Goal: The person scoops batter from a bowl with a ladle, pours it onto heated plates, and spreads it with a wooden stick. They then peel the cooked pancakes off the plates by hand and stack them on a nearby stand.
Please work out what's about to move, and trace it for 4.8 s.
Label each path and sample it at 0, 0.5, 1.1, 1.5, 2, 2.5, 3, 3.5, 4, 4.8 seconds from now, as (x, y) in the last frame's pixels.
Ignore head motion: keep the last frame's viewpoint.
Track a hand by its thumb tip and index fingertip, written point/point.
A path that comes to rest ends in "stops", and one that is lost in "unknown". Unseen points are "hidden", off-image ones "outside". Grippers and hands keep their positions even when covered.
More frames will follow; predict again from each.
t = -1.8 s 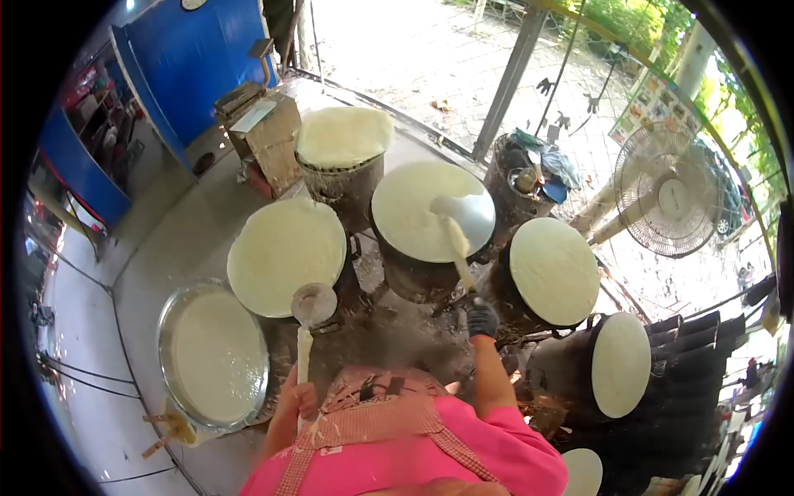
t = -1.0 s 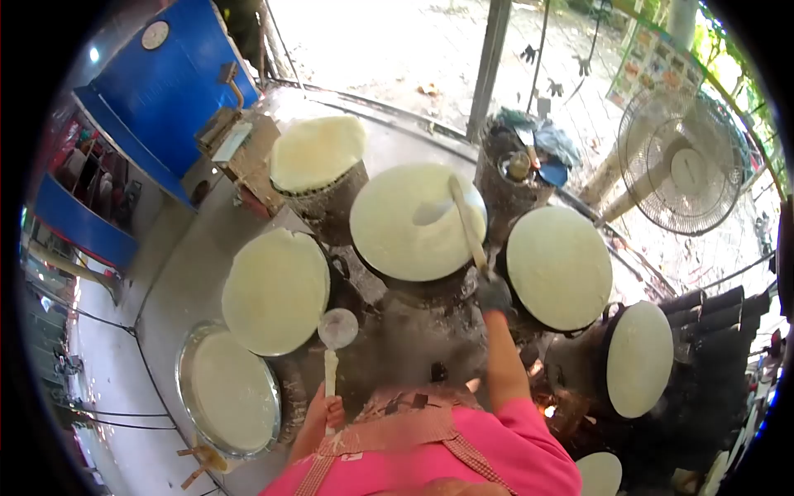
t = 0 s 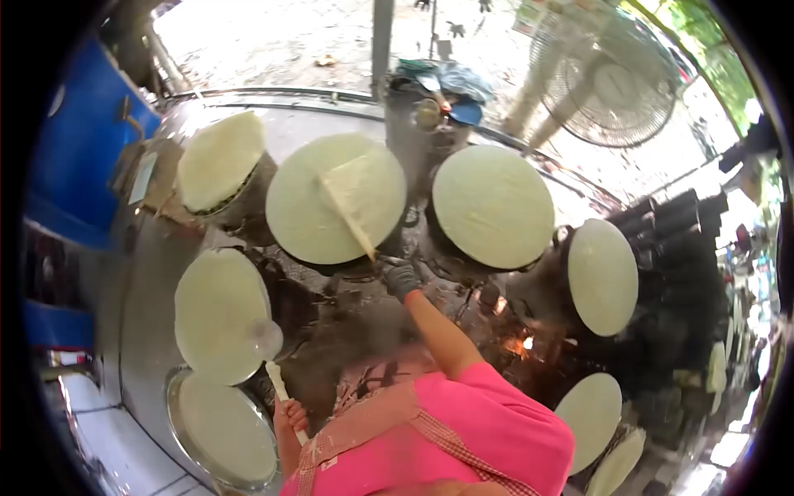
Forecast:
metal ladle with pale handle: (274, 373) (264, 316) (302, 261) (302, 334) (369, 384) (358, 396) (331, 465) (297, 490) (263, 459) (216, 426)
long flat wooden stick: (350, 221) (374, 179) (348, 228) (361, 271) (508, 271) (453, 315) (353, 322) (235, 414) (210, 299) (228, 109)
large thin round pancake: (222, 315) (222, 315) (222, 315) (222, 315) (222, 315) (222, 315) (222, 315) (222, 315) (154, 211) (217, 163)
left hand: (287, 398)/(284, 413) (274, 334)/(271, 350) (313, 278)/(313, 280) (306, 352)/(313, 349) (367, 397)/(368, 412) (362, 411)/(366, 411) (341, 471)/(340, 465) outside/(308, 495) (280, 474)/(279, 473) (227, 439)/(227, 434)
right hand: (396, 259)/(396, 258) (411, 226)/(416, 223) (404, 279)/(407, 275) (417, 325)/(418, 310) (531, 324)/(539, 317) (516, 338)/(515, 336) (425, 306)/(425, 282) (240, 368)/(240, 365) (130, 158)/(134, 159) (245, 147)/(255, 140)

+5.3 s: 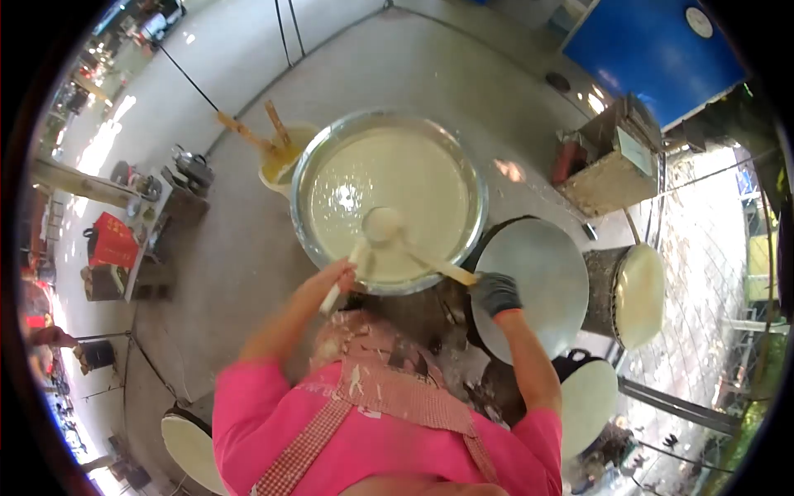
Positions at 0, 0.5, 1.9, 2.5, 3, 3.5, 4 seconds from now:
metal ladle with pale handle: (359, 252) (325, 246) (561, 328) (589, 270) (451, 288) (451, 291) (459, 293)
long flat wooden stick: (434, 262) (428, 279) (567, 399) (560, 323) (555, 322) (553, 312) (572, 304)
left hand: (360, 271)/(364, 264) (334, 238)/(328, 244) (539, 347)/(541, 338) (550, 288)/(573, 270) (411, 308)/(433, 284) (408, 313)/(428, 288) (418, 320)/(436, 296)
right hand: (481, 288)/(489, 285) (453, 340)/(464, 332) (525, 449)/(534, 445) (532, 368)/(529, 368) (529, 346)/(527, 347) (540, 358)/(539, 351) (558, 351)/(558, 345)

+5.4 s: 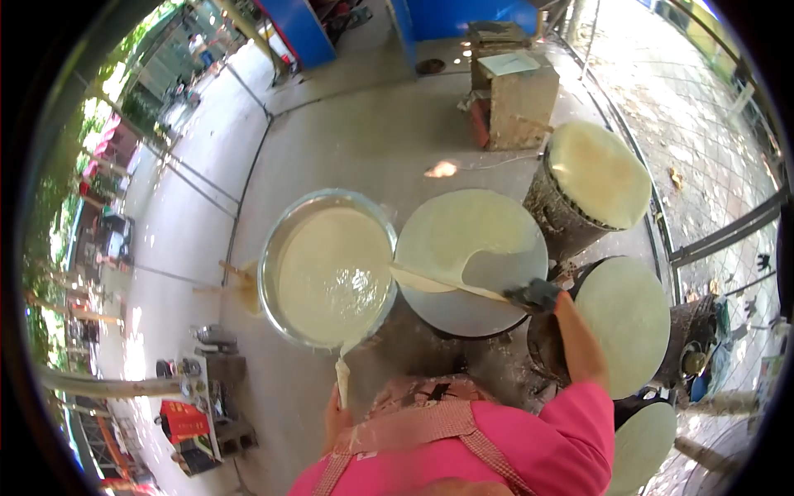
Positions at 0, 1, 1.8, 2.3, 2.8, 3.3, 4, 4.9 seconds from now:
metal ladle with pale handle: (342, 370) (292, 383) (306, 400) (329, 394) (349, 388) (317, 388) (351, 341) (347, 367)
long flat wooden stick: (452, 285) (406, 330) (434, 326) (505, 334) (534, 245) (504, 296) (510, 301) (422, 330)
left hand: (346, 406)/(338, 388) (292, 415)/(289, 390) (303, 426)/(303, 425) (326, 423)/(330, 403) (347, 422)/(346, 408) (316, 413)/(308, 418) (351, 356)/(342, 364) (342, 379)/(354, 372)
right hand: (518, 296)/(519, 300) (444, 390)/(440, 399) (457, 374)/(467, 373) (510, 371)/(506, 373) (543, 276)/(553, 279) (496, 347)/(493, 349) (523, 348)/(530, 353) (436, 403)/(448, 392)

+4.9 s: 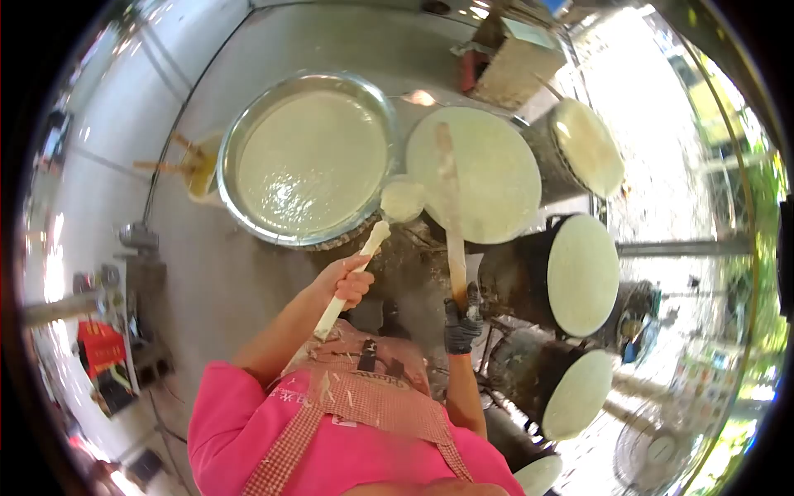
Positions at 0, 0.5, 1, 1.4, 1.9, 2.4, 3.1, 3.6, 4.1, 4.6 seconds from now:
metal ladle with pale handle: (373, 242) (284, 329) (271, 322) (333, 303) (502, 431) (482, 467) outside outside (417, 480) outside
long flat wooden stick: (452, 217) (381, 278) (395, 296) (407, 311) (494, 438) outside (241, 440) (278, 478) outside outside
large thin round pancake: hidden (261, 495) (261, 495) (261, 495) (261, 495) (261, 495) (261, 495) (261, 495) outside outside
left hand: (365, 258)/(381, 250) (287, 356)/(292, 340) (272, 350)/(277, 336) (313, 327)/(296, 335) (491, 424)/(489, 431) (491, 459)/(481, 464) outside (364, 492)/outside (415, 473)/(410, 478) (390, 495)/outside
right hand: (453, 300)/(470, 287) (427, 269)/(430, 268) (413, 253)/(418, 253) (433, 339)/(436, 342) (449, 463)/(443, 463) (369, 491)/(360, 491) (210, 411)/(200, 412) (238, 488)/(239, 489) outside outside

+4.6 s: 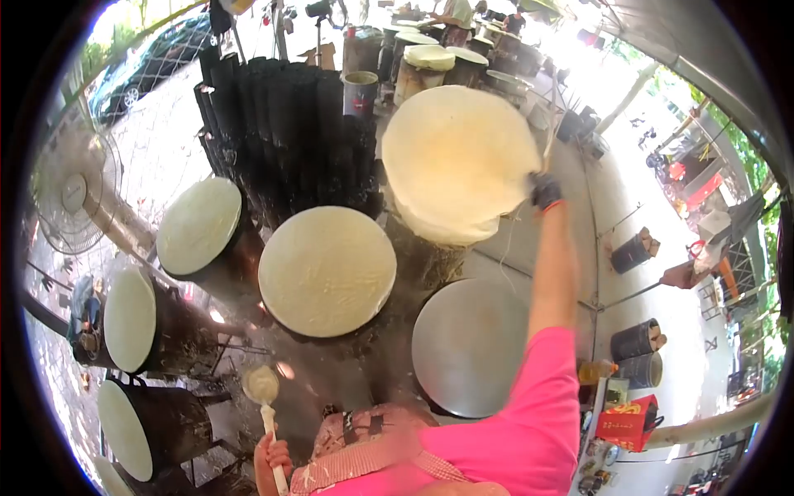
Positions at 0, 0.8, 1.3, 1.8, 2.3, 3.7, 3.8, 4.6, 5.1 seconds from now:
metal ladle with pale handle: (268, 418) (250, 445) outside outside hidden (493, 389) (501, 367) (432, 381) (398, 401)
long flat wooden stick: (550, 140) (446, 199) outside outside hidden (564, 408) (544, 400) (511, 345) (508, 364)
large thin round pancake: (460, 156) (446, 200) stops
left hand: (267, 435)/(275, 427) (255, 466)/(257, 463) outside outside unknown
right hand: (530, 179)/(530, 180) (443, 249)/(452, 253) (286, 478)/(287, 474) outside outside (566, 454)/(572, 442) (552, 445)/(558, 433) (512, 381)/(511, 383) (500, 394)/(497, 395)

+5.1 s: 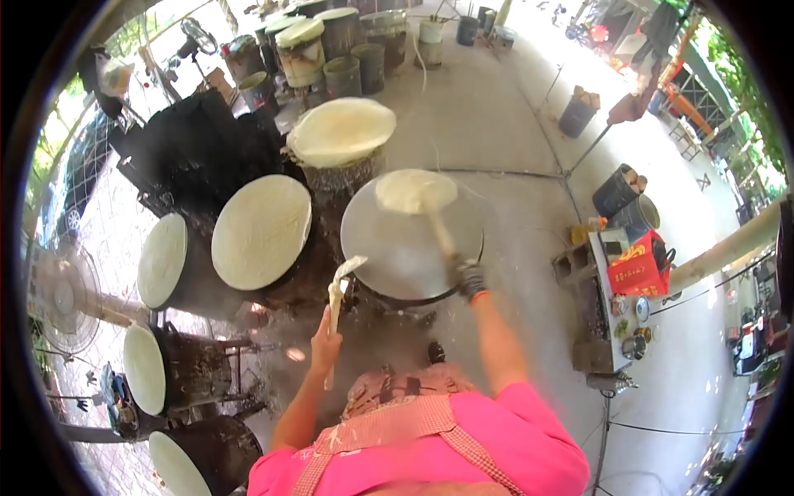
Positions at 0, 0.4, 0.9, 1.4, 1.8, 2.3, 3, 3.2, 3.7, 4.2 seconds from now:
metal ladle with pale handle: (335, 299) (342, 297) (338, 309) (330, 343) (330, 358) (329, 376) (315, 397) (302, 392) (292, 426) (313, 427)
long flat wooden stick: (440, 232) (422, 224) (416, 226) (410, 184) (399, 183) (383, 203) (451, 274) (502, 289) (444, 302) (415, 286)
left hand: (335, 338)/(327, 309) (348, 336)/(336, 309) (353, 346)/(334, 322) (359, 375)/(333, 359) (362, 388)/(334, 374) (365, 403)/(336, 390) (344, 424)/(319, 409) (324, 424)/(303, 406) (302, 458)/(295, 438) (323, 462)/(324, 437)
right hand: (448, 264)/(447, 267) (455, 250)/(456, 259) (464, 237)/(458, 238) (455, 212)/(452, 214) (452, 205)/(448, 207) (442, 208)/(442, 210) (513, 245)/(506, 237) (558, 308)/(552, 291) (458, 355)/(460, 358) (472, 310)/(481, 313)

